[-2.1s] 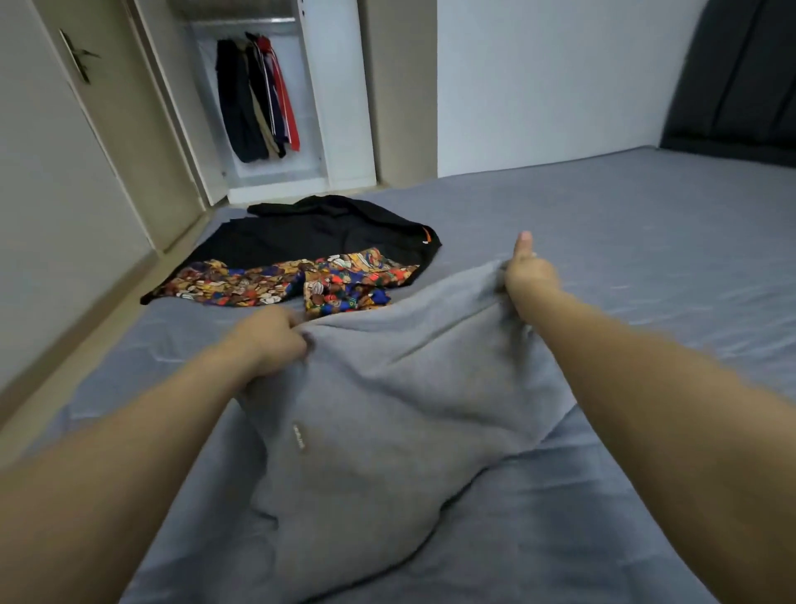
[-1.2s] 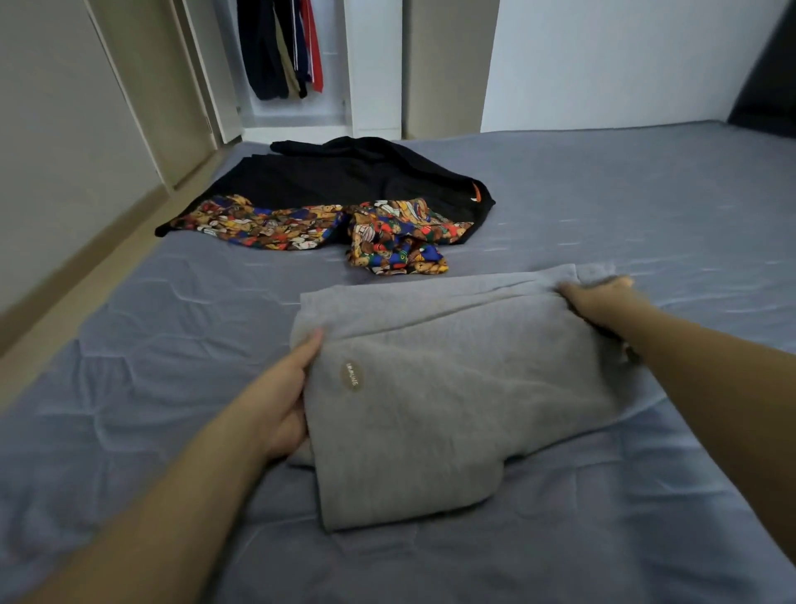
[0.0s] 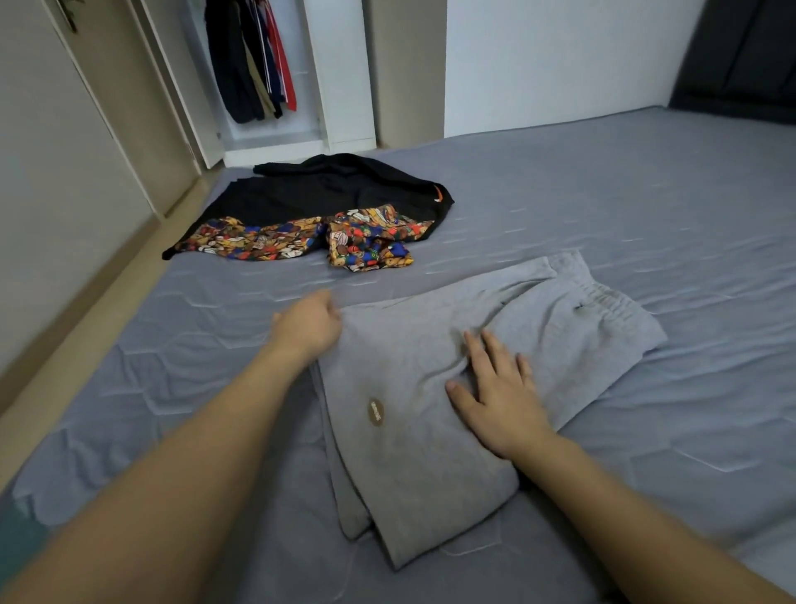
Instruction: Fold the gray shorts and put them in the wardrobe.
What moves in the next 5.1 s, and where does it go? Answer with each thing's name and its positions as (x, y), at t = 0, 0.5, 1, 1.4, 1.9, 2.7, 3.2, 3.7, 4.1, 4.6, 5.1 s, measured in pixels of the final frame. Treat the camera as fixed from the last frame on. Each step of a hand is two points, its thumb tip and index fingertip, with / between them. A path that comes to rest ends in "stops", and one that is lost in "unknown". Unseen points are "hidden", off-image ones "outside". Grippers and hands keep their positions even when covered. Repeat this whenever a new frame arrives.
gray shorts: (470, 380) (470, 373) (488, 350) (572, 323) (553, 343) hidden hidden outside outside outside outside
left hand: (332, 305)/(330, 312) (348, 331)/(333, 336) (331, 295)/(338, 296) (516, 221)/(519, 220) (477, 285)/(482, 286) unknown
right hand: (450, 378)/(465, 328) (425, 541)/(408, 451) (419, 424)/(428, 421) (668, 365)/(652, 358) (558, 280)/(557, 294) unknown

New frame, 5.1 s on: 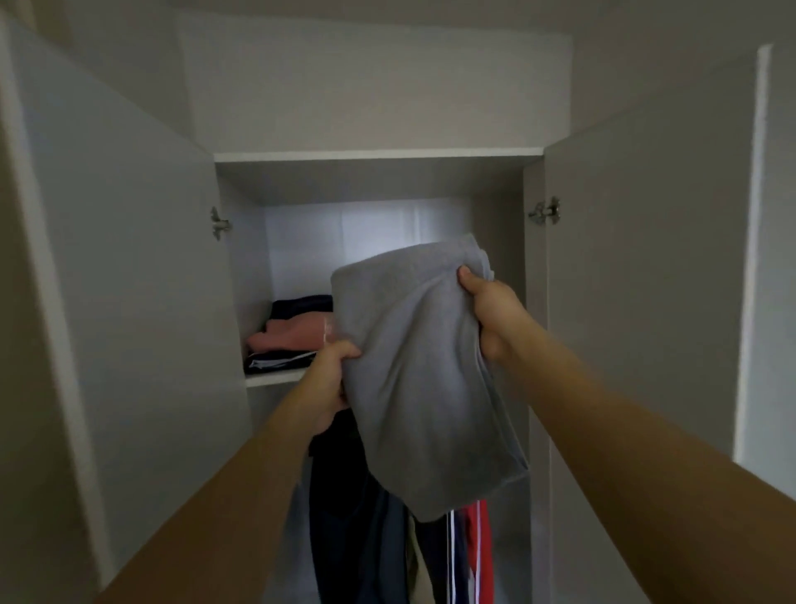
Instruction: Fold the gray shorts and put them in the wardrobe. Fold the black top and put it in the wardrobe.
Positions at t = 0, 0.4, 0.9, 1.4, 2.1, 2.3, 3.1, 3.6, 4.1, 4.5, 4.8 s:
gray shorts: (423, 374) (371, 272) (395, 264) (411, 293) (411, 283) (411, 283) hidden hidden hidden hidden hidden
left hand: (362, 354)/(370, 350) (340, 227)/(331, 235) (386, 238)/(382, 239) (409, 291)/(403, 289) (532, 280)/(533, 260) (599, 297)/(599, 269) unknown
right hand: (455, 266)/(457, 280) (414, 228)/(407, 230) (414, 263)/(414, 265) (430, 291)/(433, 295) (562, 285)/(573, 259) (638, 305)/(656, 272) unknown

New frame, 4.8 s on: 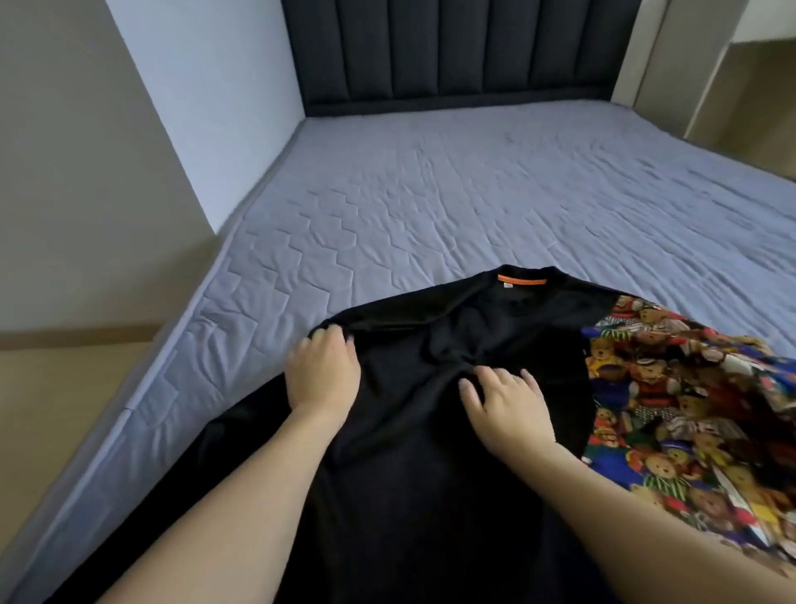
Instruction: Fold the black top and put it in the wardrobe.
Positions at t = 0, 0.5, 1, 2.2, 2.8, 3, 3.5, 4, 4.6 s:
black top with teddy bear print: (454, 479) (491, 413) (475, 378) (512, 343) (490, 342) (484, 354) (441, 444) (488, 452) (517, 442)
left hand: (349, 337)/(337, 345) (427, 308)/(401, 287) (404, 263)/(398, 258) outside/(756, 251) outside outside outside outside outside
right hand: (464, 378)/(470, 377) (546, 295)/(581, 279) (533, 255)/(551, 259) outside outside outside outside outside (385, 466)/(396, 415)

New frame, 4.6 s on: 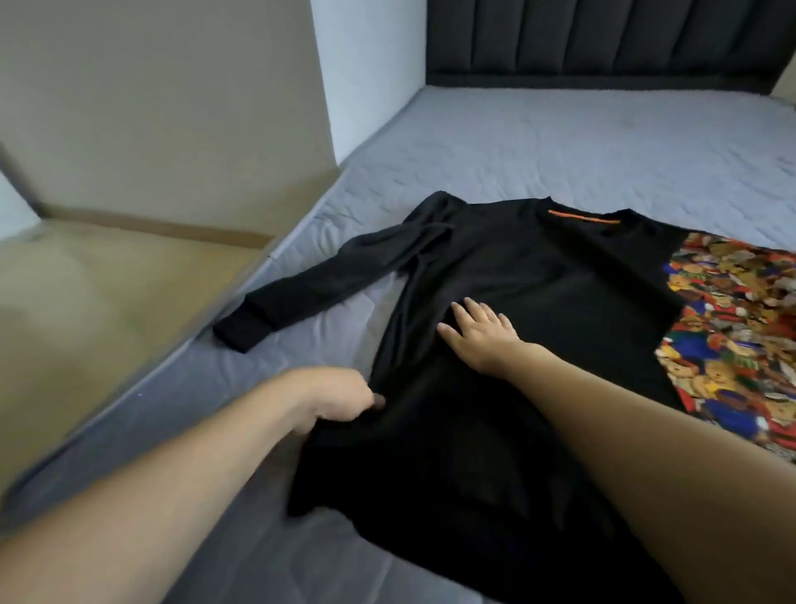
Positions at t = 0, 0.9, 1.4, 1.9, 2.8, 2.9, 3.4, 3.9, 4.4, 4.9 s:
black top with teddy bear print: (553, 374) (460, 292) (472, 263) (508, 300) (537, 332) (537, 330) (560, 346) (675, 318) outside (751, 358)
left hand: (367, 391)/(356, 401) (260, 191)/(260, 200) (232, 218)/(267, 235) (298, 218)/(299, 227) (479, 239)/(466, 232) (484, 255)/(467, 235) (550, 266)/(531, 246) outside outside outside
right hand: (440, 324)/(456, 301) (389, 227)/(383, 250) (360, 231)/(369, 223) (394, 288)/(407, 255) (639, 249)/(640, 238) (688, 255)/(695, 240) (703, 282)/(733, 276) outside outside outside

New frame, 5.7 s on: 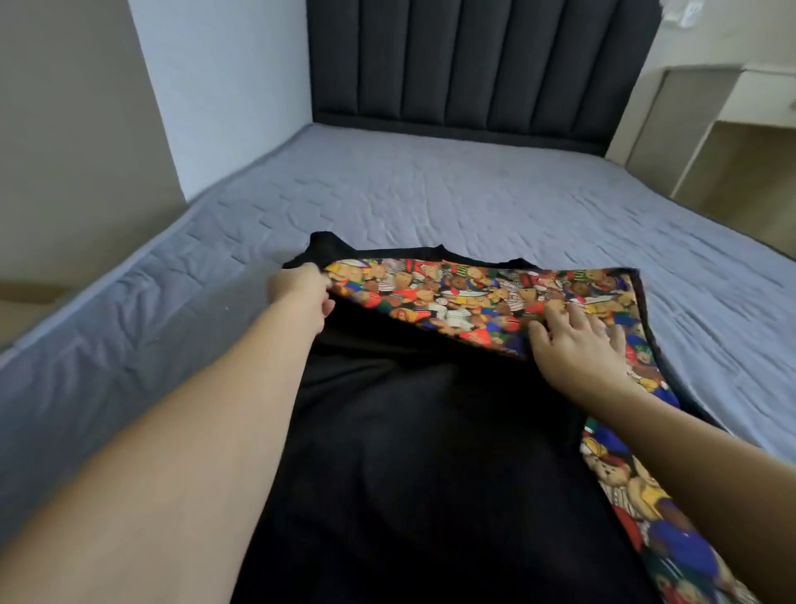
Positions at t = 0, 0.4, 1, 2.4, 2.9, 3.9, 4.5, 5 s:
black top with teddy bear print: (448, 423) (459, 419) (460, 507) (515, 409) (462, 350) (456, 347) (397, 340) (312, 127)
left hand: (313, 281)/(324, 281) (391, 292)/(374, 260) (428, 431)/(392, 387) (355, 307)/(355, 279) (395, 254)/(387, 262) (388, 269)/(363, 233) (321, 323)/(328, 328) outside
right hand: (535, 320)/(546, 302) (531, 350)/(551, 321) (622, 457)/(639, 421) (708, 384)/(689, 358) (574, 283)/(575, 282) (533, 267)/(525, 253) (313, 274)/(327, 266) outside

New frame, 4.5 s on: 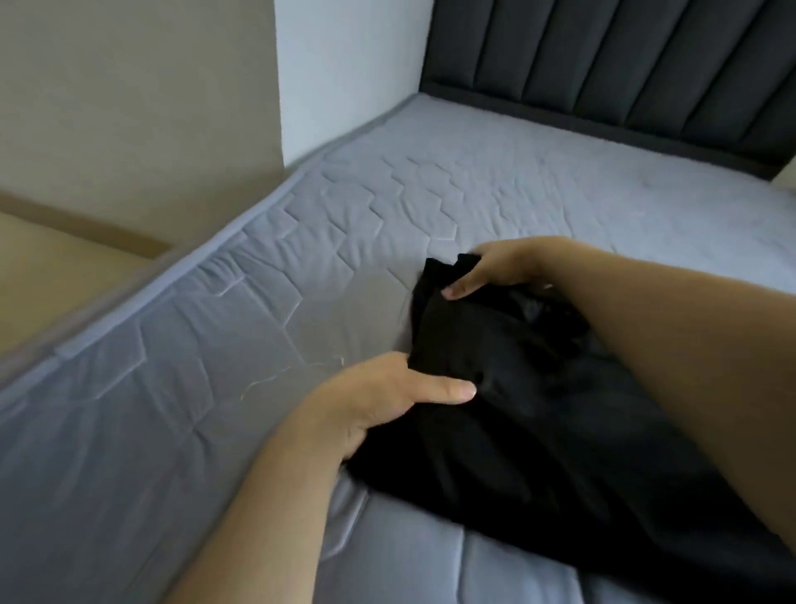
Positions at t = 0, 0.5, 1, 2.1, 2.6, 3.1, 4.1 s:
black top with teddy bear print: (572, 442) (658, 72) hidden outside outside outside hidden
left hand: (474, 402)/(468, 398) outside unknown
right hand: (444, 301)/(454, 287) outside unknown

